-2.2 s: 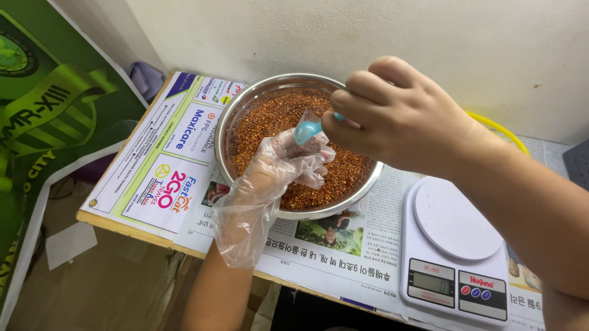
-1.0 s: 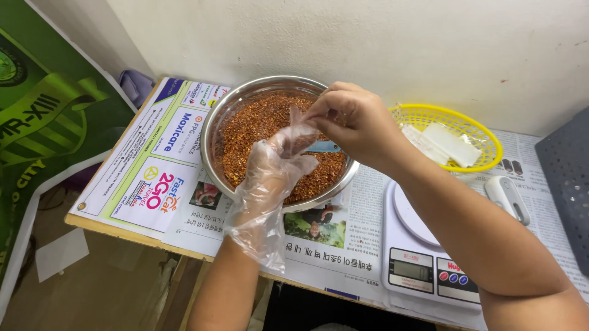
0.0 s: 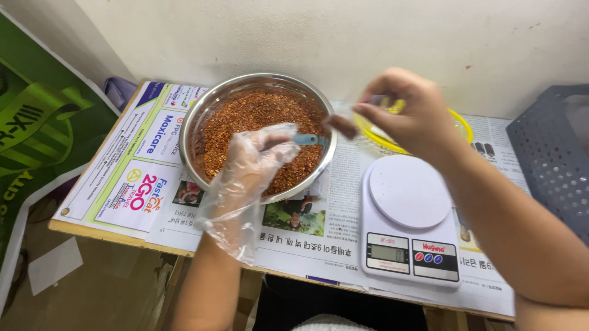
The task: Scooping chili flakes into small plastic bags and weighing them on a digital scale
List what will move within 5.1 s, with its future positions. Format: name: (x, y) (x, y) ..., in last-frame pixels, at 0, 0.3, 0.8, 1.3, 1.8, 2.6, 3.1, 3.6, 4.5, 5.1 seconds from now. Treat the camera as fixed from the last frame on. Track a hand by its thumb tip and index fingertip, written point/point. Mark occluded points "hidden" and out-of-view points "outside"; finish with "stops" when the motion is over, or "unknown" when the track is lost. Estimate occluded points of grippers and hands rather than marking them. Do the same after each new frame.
small clear plastic bag: (348, 120) (445, 161) (431, 193) (428, 192) (428, 192) (428, 192) (422, 192) (454, 164) (588, 134) (571, 135)
left hand: (300, 143)/(297, 137) (232, 162)/(251, 119) (247, 143)/(234, 81) (284, 122)/(227, 78) (249, 122)/(238, 122) (399, 179)/(386, 131) (413, 204)/(398, 146) (434, 169)/(427, 161) (384, 159)/(374, 141) (379, 157)/(378, 142)
right hand: (356, 110)/(361, 100) (447, 147)/(451, 143) (427, 172)/(429, 160) (443, 163)/(455, 151) (455, 162)/(467, 153) (415, 160)/(420, 159) (411, 173)/(418, 165) (435, 162)/(441, 158) (582, 128)/(573, 127) (578, 139)/(576, 137)

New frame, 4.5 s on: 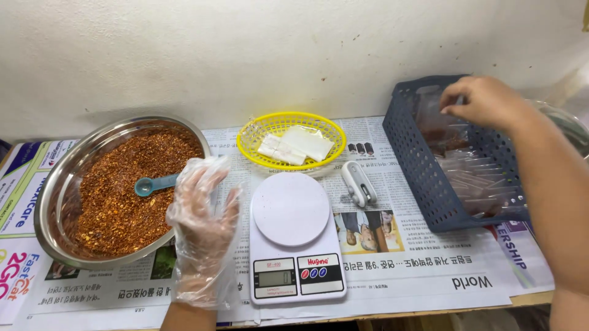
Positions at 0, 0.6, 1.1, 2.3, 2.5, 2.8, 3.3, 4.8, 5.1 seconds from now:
small clear plastic bag: (442, 120) (441, 119) (445, 120) (427, 125) (425, 127) (429, 120) (429, 120) hidden hidden
small clear plastic bag: hidden hidden hidden hidden hidden hidden hidden (162, 192) (128, 185)
left hand: (238, 186)/(224, 169) (230, 185)/(219, 171) (227, 184)/(211, 167) (225, 187)/(216, 170) (227, 189)/(216, 169) (221, 188)/(210, 169) (184, 181)/(132, 157) (148, 201)/(148, 200) (108, 189)/(114, 199)
right hand: (446, 112)/(441, 112) (452, 121)/(452, 119) (468, 93)/(470, 86) (427, 118)/(425, 119) (425, 116)/(423, 119) (419, 96)/(427, 82) (316, 145)/(316, 146) (173, 182)/(197, 197) (144, 184)/(140, 177)

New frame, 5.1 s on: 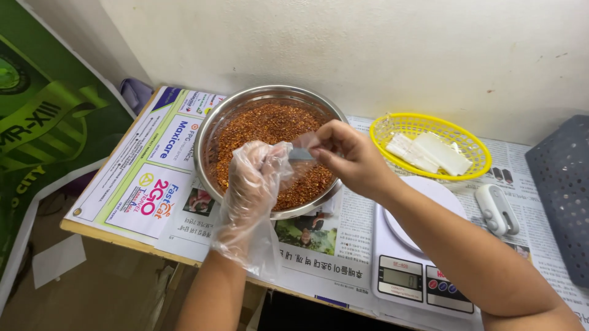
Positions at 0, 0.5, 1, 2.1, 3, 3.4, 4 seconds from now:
blue plastic measuring spoon: (300, 154) (300, 154) (293, 134) (306, 193) (300, 152) (255, 183) (316, 136)
small clear plastic bag: (299, 150) (259, 146) (229, 135) stops
left hand: (283, 149)/(282, 159) (243, 142)/(245, 146) (217, 139)/(221, 145) (217, 140)/(219, 140) (214, 140)/(216, 142) (213, 146)/(218, 148) (213, 141)/(217, 144)
right hand: (313, 153)/(312, 145) (278, 149)/(278, 143) (311, 133)/(301, 124) (320, 182)/(314, 182) (307, 148)/(304, 145) (277, 179)/(272, 181) (329, 130)/(326, 131)

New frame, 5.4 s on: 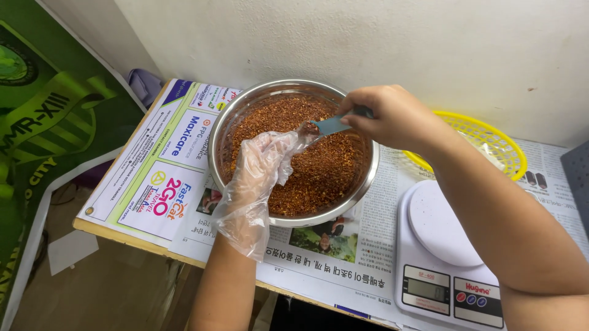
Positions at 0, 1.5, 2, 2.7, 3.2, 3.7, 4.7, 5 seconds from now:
blue plastic measuring spoon: (331, 125) (309, 108) (335, 159) stops
small clear plastic bag: (301, 139) (290, 132) (293, 135) (411, 146) (467, 208) (451, 209) (466, 223) (538, 224)
left hand: (290, 142)/(296, 148) (302, 155)/(302, 125) (314, 159)/(310, 134) (308, 161)/(311, 149) (313, 147)/(318, 109) (422, 174)/(433, 163) (447, 229)/(451, 216) (511, 221)/(516, 185)
right hand: (346, 121)/(342, 114) (334, 110)/(324, 98) (330, 123)/(327, 123) (428, 138)/(433, 133) (494, 195)/(494, 184) (496, 185)/(508, 176) (475, 205)/(482, 203) (547, 223)/(552, 218)

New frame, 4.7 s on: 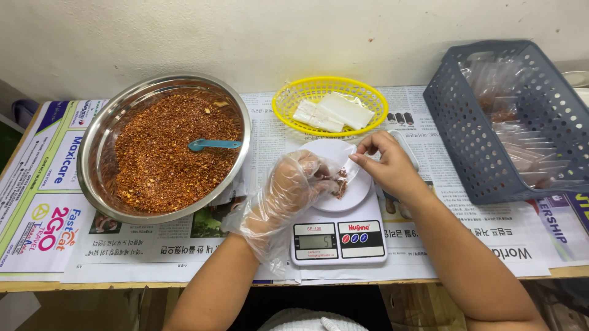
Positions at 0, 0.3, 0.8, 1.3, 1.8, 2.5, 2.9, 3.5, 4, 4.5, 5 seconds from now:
small clear plastic bag: (343, 175) (364, 158) (514, 74) (478, 93) (481, 90) (481, 90) (488, 86) stops
left hand: (331, 185)/(329, 172) (362, 162)/(361, 128) (471, 104)/(468, 111) (353, 124)/(355, 122) (297, 136)/(296, 134) (291, 132)/(288, 131) (287, 126)/(285, 120) (285, 131)/(290, 116) (284, 130)/(285, 114) stops
right hand: (354, 157)/(360, 153) (379, 155)/(378, 150) (552, 50)/(536, 47) (484, 98)/(481, 90) (487, 93)/(479, 91) (490, 94)/(481, 91) (444, 68)/(447, 61) (340, 116)/(340, 117) (337, 117)/(339, 118) (336, 116)/(346, 112) (343, 91)/(354, 96)

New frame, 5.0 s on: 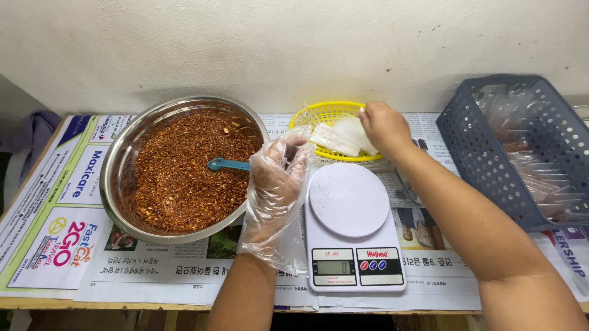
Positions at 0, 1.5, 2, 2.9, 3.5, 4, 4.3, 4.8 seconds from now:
blue plastic measuring spoon: (231, 165) (231, 165) (231, 165) (196, 135) (204, 152) (211, 168) (212, 140) (215, 167)
small clear plastic bag: (365, 131) (227, 162) (183, 165) (151, 162) (154, 165) (153, 164) (145, 166) (156, 164)
left hand: (312, 156)/(311, 138) (217, 159)/(224, 158) (165, 164)/(160, 182) (120, 173)/(124, 168) (106, 190)/(114, 168) (132, 172)/(110, 171) (125, 170)/(124, 170) (131, 168)/(119, 168)
right hand: (359, 115)/(369, 119) (228, 162)/(234, 167) (201, 136)/(214, 157) (211, 135)/(214, 137) (222, 187)/(238, 191) (227, 153)/(221, 154) (222, 133)/(220, 130) (227, 152)/(225, 153)

